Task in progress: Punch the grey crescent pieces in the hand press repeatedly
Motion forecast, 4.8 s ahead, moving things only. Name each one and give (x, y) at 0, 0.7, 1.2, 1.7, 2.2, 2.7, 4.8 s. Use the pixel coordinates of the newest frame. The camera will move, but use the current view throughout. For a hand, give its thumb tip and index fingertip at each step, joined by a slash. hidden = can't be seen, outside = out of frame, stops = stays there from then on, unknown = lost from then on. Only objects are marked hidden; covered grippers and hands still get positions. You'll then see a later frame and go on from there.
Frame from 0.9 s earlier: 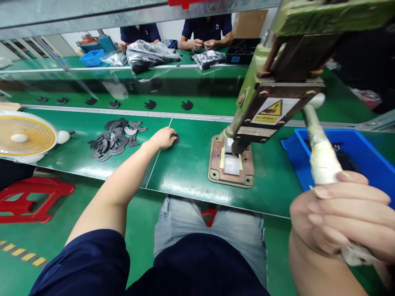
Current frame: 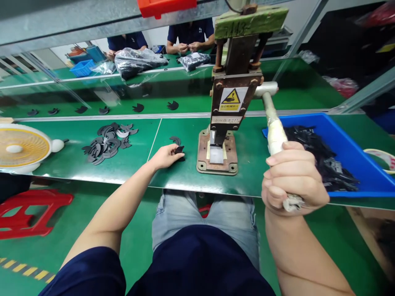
tape-wrapped press lever: (276, 135) (279, 139) (282, 137) (276, 136) (273, 137) (271, 139) (381, 40)
grey crescent piece: (179, 150) (210, 149) (212, 147) hidden hidden hidden hidden
grey crescent piece: (176, 139) (176, 139) (176, 139) (176, 139) (180, 134) (187, 146) (196, 149)
curved black strip: hidden hidden hidden (214, 144) (214, 144) (214, 144) (205, 147)
left hand: (184, 154)/(179, 154) (219, 143)/(209, 143) (221, 147)/(214, 144) (172, 135)/(172, 131) (178, 138)/(180, 136) (179, 145)/(185, 145) (203, 143)/(194, 148)
right hand: (271, 186)/(267, 186) (271, 187)/(267, 187) (274, 187)/(268, 187) (271, 188)/(268, 186) (272, 186)/(271, 186) (270, 186)/(269, 184) (293, 121)/(317, 96)

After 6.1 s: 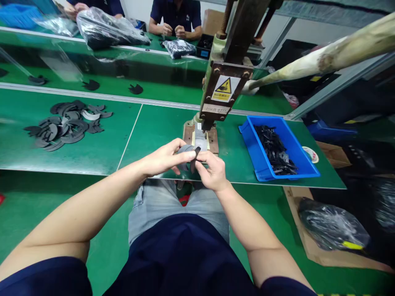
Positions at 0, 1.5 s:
left hand: (197, 154)/(189, 153) (172, 135)/(170, 136)
right hand: (196, 163)/(194, 160) (267, 152)/(272, 149)

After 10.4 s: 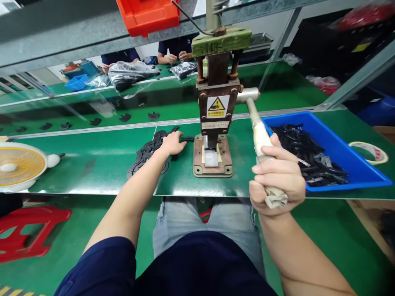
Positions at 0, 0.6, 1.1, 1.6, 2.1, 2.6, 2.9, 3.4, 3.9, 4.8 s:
grey crescent piece: (188, 139) (188, 140) (202, 150) (204, 154) (207, 154) (207, 155) (206, 152) (206, 154) hidden hidden
grey crescent piece: hidden hidden hidden hidden hidden hidden hidden hidden (174, 130) (186, 146)
left hand: (186, 143)/(183, 136) (189, 146)/(185, 142) (211, 149)/(201, 150) (212, 149)/(207, 150) (212, 148)/(209, 148) (212, 151)/(208, 151) (208, 146)/(201, 153) (211, 148)/(202, 153) (181, 138)/(178, 141) (190, 143)/(185, 149)

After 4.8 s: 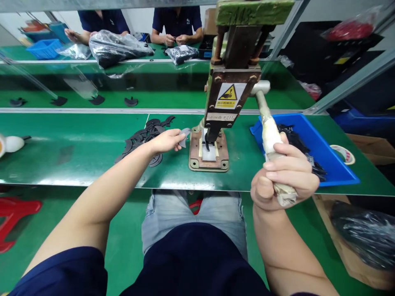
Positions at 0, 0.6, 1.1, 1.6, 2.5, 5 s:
tape-wrapped press lever: (271, 136) (272, 137) (272, 139) (349, 57) (390, 39) (390, 39)
grey crescent piece: (184, 136) (200, 141) (200, 141) (199, 142) (203, 172) hidden
curved black strip: (207, 142) (207, 142) (207, 142) (207, 142) (213, 174) hidden
left hand: (189, 134)/(182, 141) (206, 141)/(197, 141) (207, 142)/(199, 143) (204, 139)/(197, 143) (211, 167)/(197, 172) (175, 160)/(175, 155)
right hand: (257, 178)/(271, 177) (257, 177)/(268, 177) (257, 177)/(270, 178) (344, 92)/outside (204, 174)/(209, 169) (315, 149)/(313, 146)

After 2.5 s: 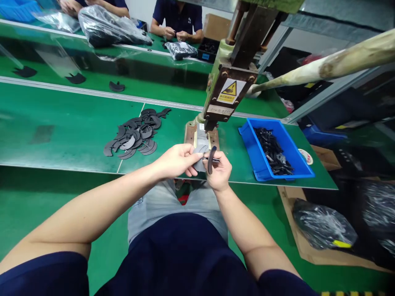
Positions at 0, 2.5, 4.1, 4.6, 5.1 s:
tape-wrapped press lever: (327, 66) (327, 66) (327, 66) (290, 118) (275, 124)
curved black strip: hidden (286, 148) (197, 132) (202, 136) hidden
left hand: (208, 154)/(195, 158) (171, 149)/(172, 144) (199, 133)/(195, 131) (201, 137)/(203, 138) (172, 111)/(169, 106)
right hand: (201, 161)/(205, 158) (288, 149)/(287, 147) (344, 100)/(318, 89) (303, 137)/(293, 136) unknown

